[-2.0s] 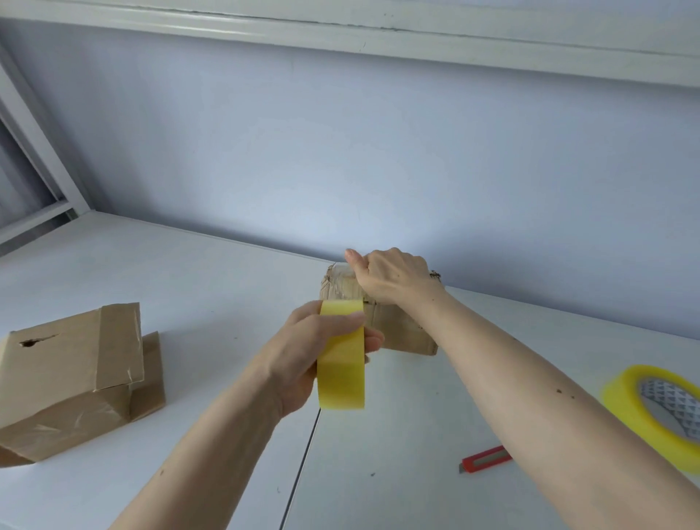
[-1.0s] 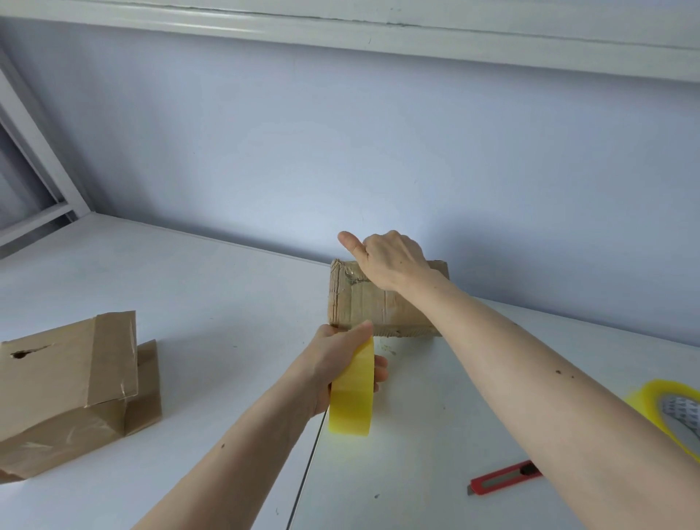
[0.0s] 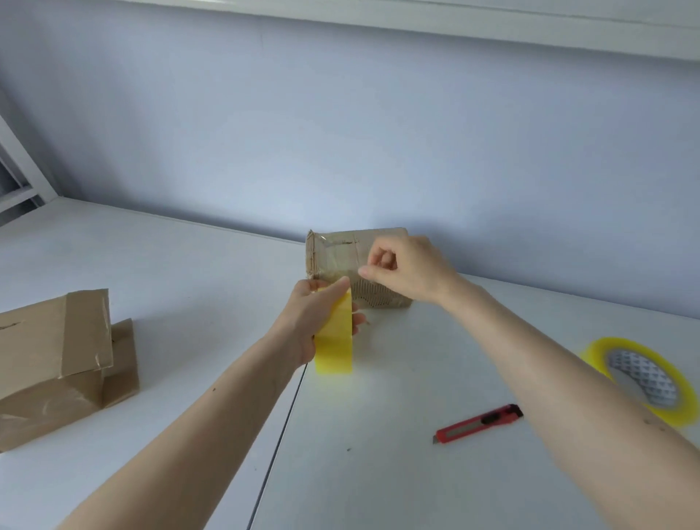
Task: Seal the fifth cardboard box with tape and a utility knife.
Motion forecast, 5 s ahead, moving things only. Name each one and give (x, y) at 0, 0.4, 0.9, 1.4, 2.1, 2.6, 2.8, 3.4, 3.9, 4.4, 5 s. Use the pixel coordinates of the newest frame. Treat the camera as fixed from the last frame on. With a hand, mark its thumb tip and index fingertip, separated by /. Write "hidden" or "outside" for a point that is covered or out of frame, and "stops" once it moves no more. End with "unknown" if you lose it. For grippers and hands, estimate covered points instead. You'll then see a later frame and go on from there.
yellow tape roll: (334, 331) (335, 329) (337, 331) (339, 332) (332, 341) (327, 351) (327, 354) (323, 368) (323, 374) (348, 359) (396, 380)
red utility knife: (478, 424) (485, 431) (418, 329) (376, 281) (377, 262) (366, 295) (367, 297) (376, 303) (391, 321) (406, 338) (400, 391)
left hand: (350, 280)/(338, 288) (352, 289)/(354, 293) (354, 289)/(341, 288) (354, 291)/(332, 285) (352, 306)/(343, 296) (349, 326)/(338, 302) (351, 328)/(340, 302) (344, 325)/(338, 320) (343, 329)/(339, 323) (372, 346)/(335, 324) (300, 231)/(305, 233)
right hand: (359, 272)/(373, 272) (461, 439)/(454, 415) (394, 290)/(393, 279) (354, 273)/(360, 273) (340, 274)/(358, 269) (324, 303)/(357, 305) (328, 307)/(346, 311) (328, 271)/(348, 301) (324, 291)/(355, 322) (343, 306)/(358, 320) (354, 397)/(339, 359)

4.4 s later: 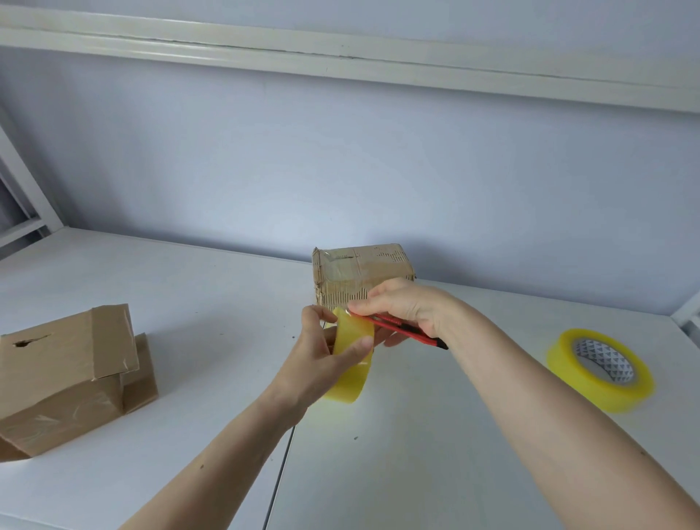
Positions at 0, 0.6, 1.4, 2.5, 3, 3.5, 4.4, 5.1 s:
yellow tape roll: (350, 355) (393, 375) (386, 394) stops
red utility knife: (400, 328) (399, 380) hidden hidden (375, 442) stops
left hand: (372, 335)/(339, 320) (302, 246)/(305, 249) (325, 268)/(338, 265) (321, 259)/(330, 266) (321, 262)/(329, 266) (314, 259)/(331, 271) (307, 265)/(324, 271) (303, 274)/(316, 280)
right hand: (345, 306)/(357, 319) (357, 386)/(342, 356) (337, 250)/(344, 263) (334, 243)/(341, 263) (334, 255)/(340, 247) (339, 251)/(348, 267) (328, 260)/(336, 252) (394, 239)/(399, 250)

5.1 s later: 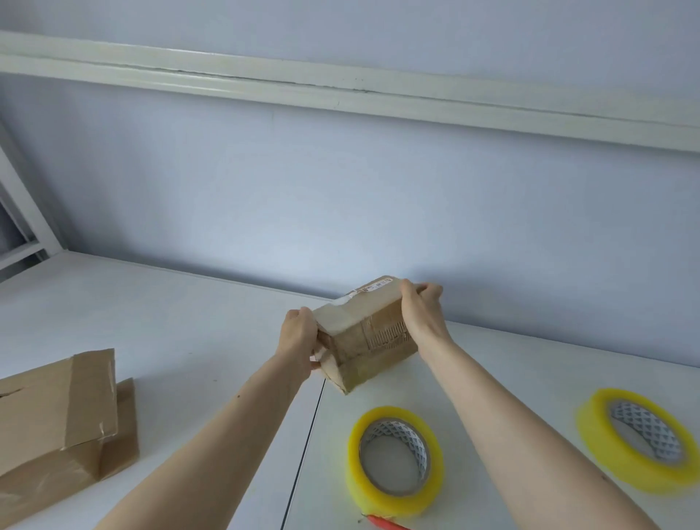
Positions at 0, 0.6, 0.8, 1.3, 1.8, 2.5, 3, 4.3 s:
small worn cardboard box: (366, 333) (337, 350) (335, 350) (339, 356) (335, 353) stops
yellow tape roll: (394, 461) (394, 461) (394, 461) (394, 461) (394, 461) (412, 435) (369, 343) (339, 352)
red utility knife: (388, 523) (388, 523) (388, 523) (388, 523) (388, 523) (458, 513) (386, 371) (369, 261)
left hand: (306, 315)/(321, 321) (299, 302)/(308, 321) (329, 284)/(319, 269) (346, 309)/(320, 282) (335, 294)/(314, 274) (289, 294)/(304, 321) (304, 290)/(373, 320) (362, 317)/(346, 286)
right hand: (406, 281)/(411, 291) (367, 286)/(365, 287) (360, 291)/(357, 287) (353, 301)/(351, 292) (375, 328)/(401, 346) (406, 413)/(399, 400) (396, 314)/(392, 335) (362, 247)/(377, 271)

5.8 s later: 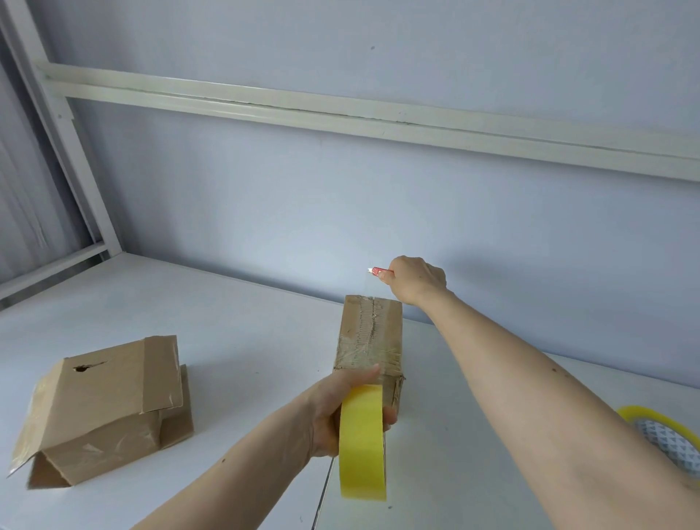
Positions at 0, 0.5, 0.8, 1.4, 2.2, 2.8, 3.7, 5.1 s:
small worn cardboard box: (370, 352) (370, 352) (370, 352) (370, 352) (370, 352) (370, 352) (369, 347) (385, 322)
yellow tape roll: (362, 440) (363, 437) (364, 438) (362, 432) (364, 428) (366, 436) (365, 435) (385, 394)
red utility knife: (386, 273) (383, 285) (387, 289) (412, 272) (382, 291) (457, 404) stops
left hand: (387, 374)/(386, 399) (384, 364)/(383, 394) (382, 361)/(386, 397) (381, 364)/(382, 398) (381, 362)/(387, 396) (379, 362)/(386, 395) (388, 380)/(394, 401) (410, 340)/(408, 349)
right hand: (384, 267)/(400, 282) (383, 283)/(396, 293) (376, 288)/(396, 292) (375, 274)/(401, 277) (363, 289)/(385, 311) (456, 363)/(434, 341) (385, 339)/(369, 336) (397, 249)/(404, 281)

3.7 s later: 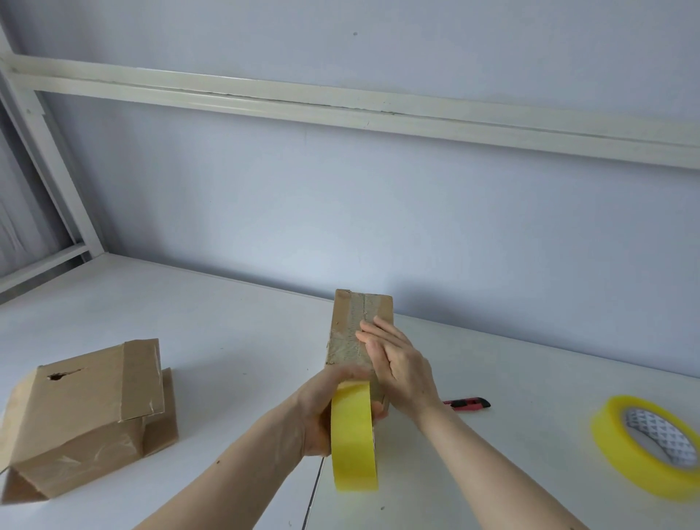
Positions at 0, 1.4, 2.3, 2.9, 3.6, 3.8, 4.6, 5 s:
small worn cardboard box: (359, 344) (374, 319) (387, 320) (389, 316) (394, 313) stops
yellow tape roll: (353, 436) (373, 394) (371, 398) (372, 377) (373, 361) (374, 357) stops
left hand: (376, 380)/(383, 400) (397, 339)/(397, 347) (404, 352)/(400, 363) (400, 322)/(352, 314) (382, 301)/(378, 304) (380, 298)/(377, 302) (386, 299)/(384, 301) (386, 299)/(383, 301)
right hand: (374, 336)/(358, 334) (384, 244)/(393, 277) (389, 260)/(402, 295) (390, 254)/(406, 290) (375, 255)/(397, 260) (372, 263)/(391, 261) (382, 279)/(392, 259) (381, 285)/(395, 263)

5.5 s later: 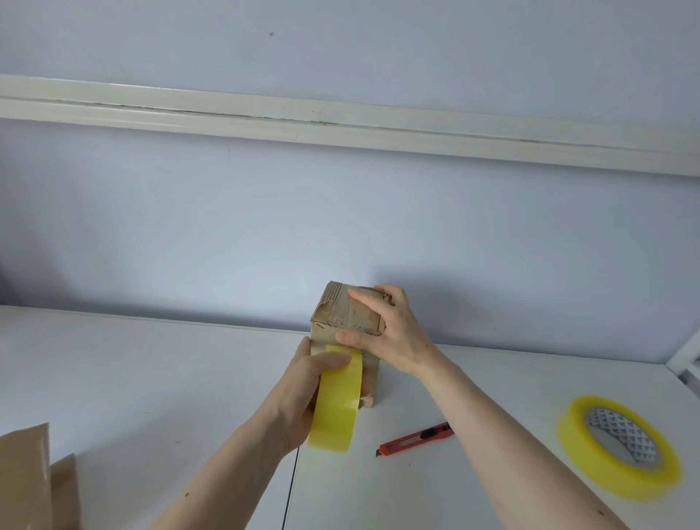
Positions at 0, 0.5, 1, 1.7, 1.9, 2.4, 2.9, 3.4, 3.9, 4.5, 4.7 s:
small worn cardboard box: (349, 339) (350, 339) (350, 340) (350, 339) (350, 339) (351, 319) (351, 320) (346, 361) (350, 371) stops
yellow tape roll: (336, 399) (336, 406) (335, 404) (333, 400) (335, 401) (331, 408) (323, 446) (331, 497) (352, 476) (355, 477) (348, 475)
left hand: (351, 358)/(346, 342) (353, 359)/(333, 351) (355, 367)/(337, 349) (354, 362)/(332, 351) (354, 358)/(323, 353) (347, 367)/(338, 353) (364, 412)/(356, 393) (353, 415)/(352, 428) (351, 390)/(367, 423) (339, 375)/(373, 410) (323, 371)/(375, 421)
right hand: (336, 334)/(349, 290) (340, 351)/(351, 290) (340, 342)/(351, 290) (341, 336)/(351, 290) (342, 337)/(353, 290) (340, 320)/(357, 272) (350, 272)/(362, 254) (343, 307)/(361, 319) (346, 320)/(366, 331) (336, 321)/(352, 298) (337, 339)/(353, 315)

